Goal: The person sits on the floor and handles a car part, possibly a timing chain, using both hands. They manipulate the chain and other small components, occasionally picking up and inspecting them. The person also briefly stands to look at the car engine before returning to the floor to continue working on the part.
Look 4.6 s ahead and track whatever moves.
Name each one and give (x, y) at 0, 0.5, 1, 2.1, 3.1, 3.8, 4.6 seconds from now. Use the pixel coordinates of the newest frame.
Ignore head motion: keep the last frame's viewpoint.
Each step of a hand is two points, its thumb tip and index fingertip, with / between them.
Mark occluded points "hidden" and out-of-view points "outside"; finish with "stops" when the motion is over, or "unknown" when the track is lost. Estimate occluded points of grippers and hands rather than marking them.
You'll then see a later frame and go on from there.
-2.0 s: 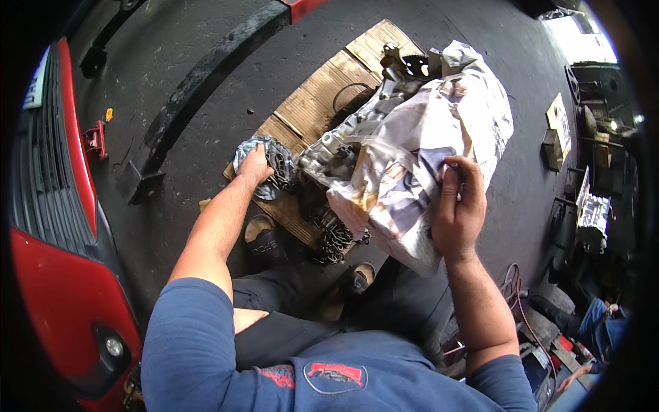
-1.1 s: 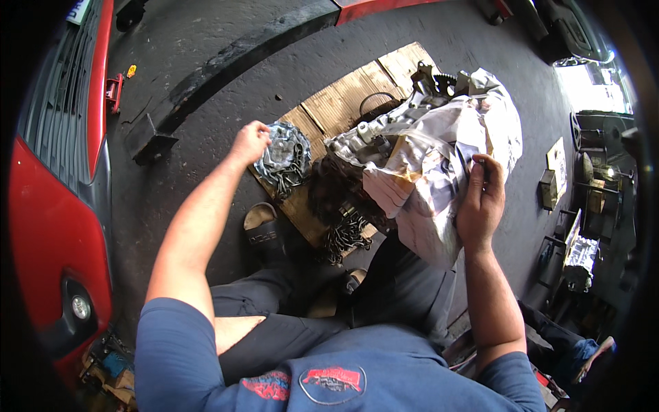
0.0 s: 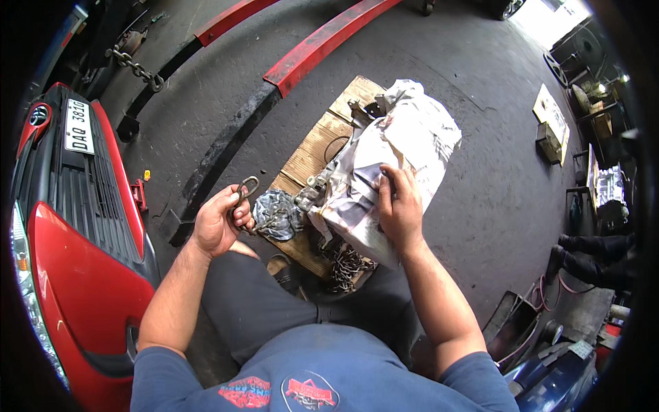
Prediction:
short metal link chain: (240, 206) (294, 246) hidden hidden hidden (359, 245) (334, 250)
white printed sack cover: (391, 165) (391, 165) (399, 168) (372, 187) (382, 187) (378, 157) (395, 174)
left hand: (234, 192)/(243, 194) (294, 240)/(297, 242) (301, 238)/(304, 249) (341, 228)/(341, 222) (349, 263)/(348, 263) (362, 258)/(360, 253) (328, 240)/(330, 237)
right hand: (385, 179)/(385, 169) (391, 179)/(391, 170) (328, 213)/(330, 201) (357, 230)/(347, 225) (343, 177)/(344, 176) (348, 207)/(351, 177) (377, 185)/(366, 179)

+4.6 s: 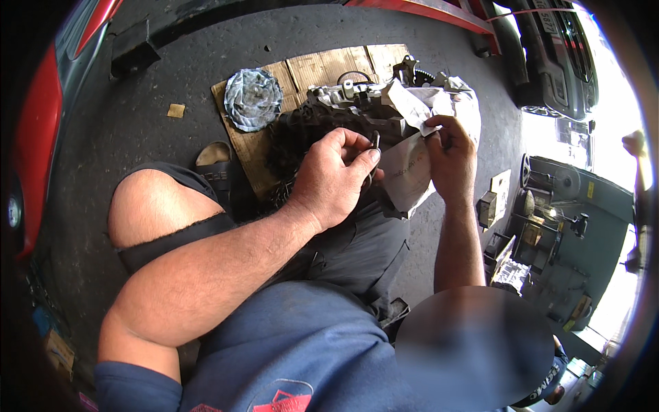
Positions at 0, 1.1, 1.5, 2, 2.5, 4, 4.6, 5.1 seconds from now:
short metal link chain: (371, 167) (372, 153) (343, 148) (348, 152) (342, 160) (353, 161) (359, 166) (359, 159)
white printed sack cover: (427, 139) (415, 140) (417, 136) (413, 145) (414, 145) (423, 148) (420, 146) (423, 135)
left hand: (374, 152)/(370, 150) (380, 141)/(374, 130) (345, 128)/(338, 118) (351, 124)/(343, 114) (347, 140)/(343, 134) (361, 160)/(353, 149) (366, 145)/(356, 139) (366, 137)/(370, 132)
right hand: (433, 137)/(429, 124) (430, 142)/(433, 126) (387, 131)/(386, 113) (395, 140)/(394, 91) (390, 115)/(397, 112) (387, 131)/(394, 116) (386, 124)/(393, 115) (373, 118)/(383, 107)

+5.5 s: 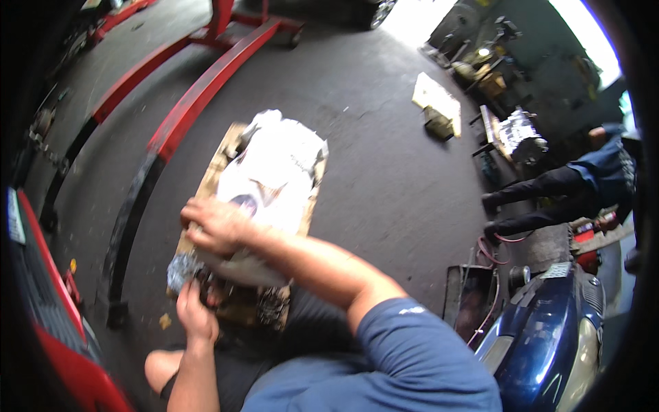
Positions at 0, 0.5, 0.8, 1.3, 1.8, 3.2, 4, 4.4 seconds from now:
short metal link chain: (204, 288) (171, 304) (166, 349) (125, 332) (154, 290) (201, 301) stops
left hand: (192, 281)/(200, 275) (154, 298)/(165, 290) (78, 341)/(84, 313) (49, 309)/(47, 283) (113, 269)/(116, 263) (188, 296)/(195, 292) stops
right hand: (192, 238)/(192, 225) (195, 263)/(184, 256) (188, 323)/(198, 332) (190, 331)/(197, 345) (193, 296)/(186, 302) (198, 311)/(199, 295) (204, 304)/(207, 297) (202, 287)/(208, 292)

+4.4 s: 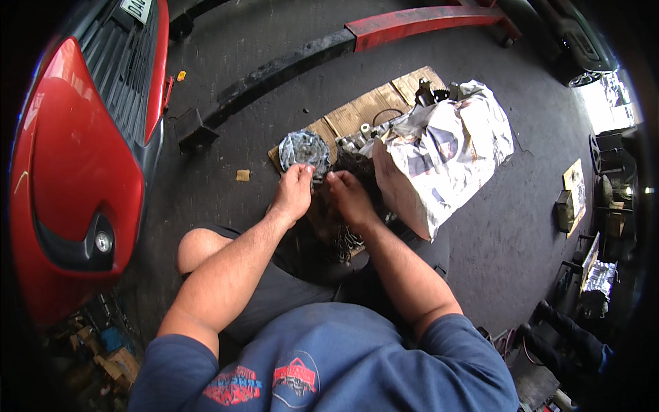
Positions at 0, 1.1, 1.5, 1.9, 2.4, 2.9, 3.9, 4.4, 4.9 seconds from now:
short metal link chain: (318, 183) (310, 157) hidden hidden hidden hidden hidden hidden hidden
small metal bolt: hidden hidden (331, 248) (179, 303) hidden hidden hidden hidden hidden
left hand: (308, 167)/(311, 170) (304, 165)/(309, 161) (320, 232)/(319, 243) (108, 409)/(123, 387) unknown
right hand: (328, 175)/(326, 183) (323, 198)/(329, 181) (332, 247)/(340, 253) (142, 392)/(173, 384) unknown

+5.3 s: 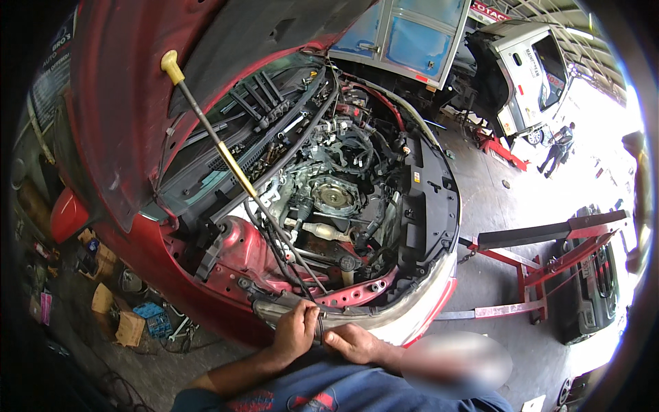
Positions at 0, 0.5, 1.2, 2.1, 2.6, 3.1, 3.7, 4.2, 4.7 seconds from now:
small metal bolt: (314, 309) (201, 192) hidden hidden hidden hidden hidden hidden hidden
long dark bolt: hidden hidden hidden hidden hidden (393, 178) (428, 349) (433, 390) hidden
left hand: (315, 311)/(312, 311) (198, 192)/(199, 185) (178, 183)/(173, 173) (337, 112)/(328, 105) (305, 92)/(300, 89) (398, 183)/(393, 181) (430, 346)/(427, 345) (438, 385)/(431, 390) outside
right hand: (323, 337)/(328, 344) (344, 332)/(346, 342) (428, 288)/(428, 294) (434, 221)/(439, 224) (443, 222)/(447, 224) (444, 212)/(443, 216) (451, 385)/(445, 387) outside (466, 405)/(465, 404)

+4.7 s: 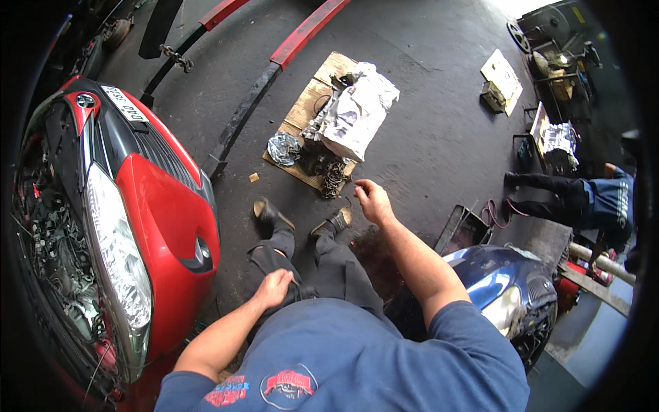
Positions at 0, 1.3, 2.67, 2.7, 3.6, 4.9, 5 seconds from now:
short metal link chain: hidden hidden (292, 154) (293, 155) (299, 171) (299, 156) (302, 160)
long dark bolt: hidden (299, 136) hidden hidden hidden (288, 144) (296, 153)
left hand: (293, 278)/(289, 284) (301, 151)/(297, 150) (280, 150)/(279, 152) (283, 152)/(282, 154) (269, 150)/(266, 152) (297, 150)/(291, 151) (305, 158)/(300, 157)
right hand: (357, 189)/(356, 185) (335, 119)/(336, 116) (310, 168)/(315, 167) (310, 168)/(316, 168) (307, 176)/(309, 179) (314, 180)/(317, 178) (313, 174)/(314, 168)

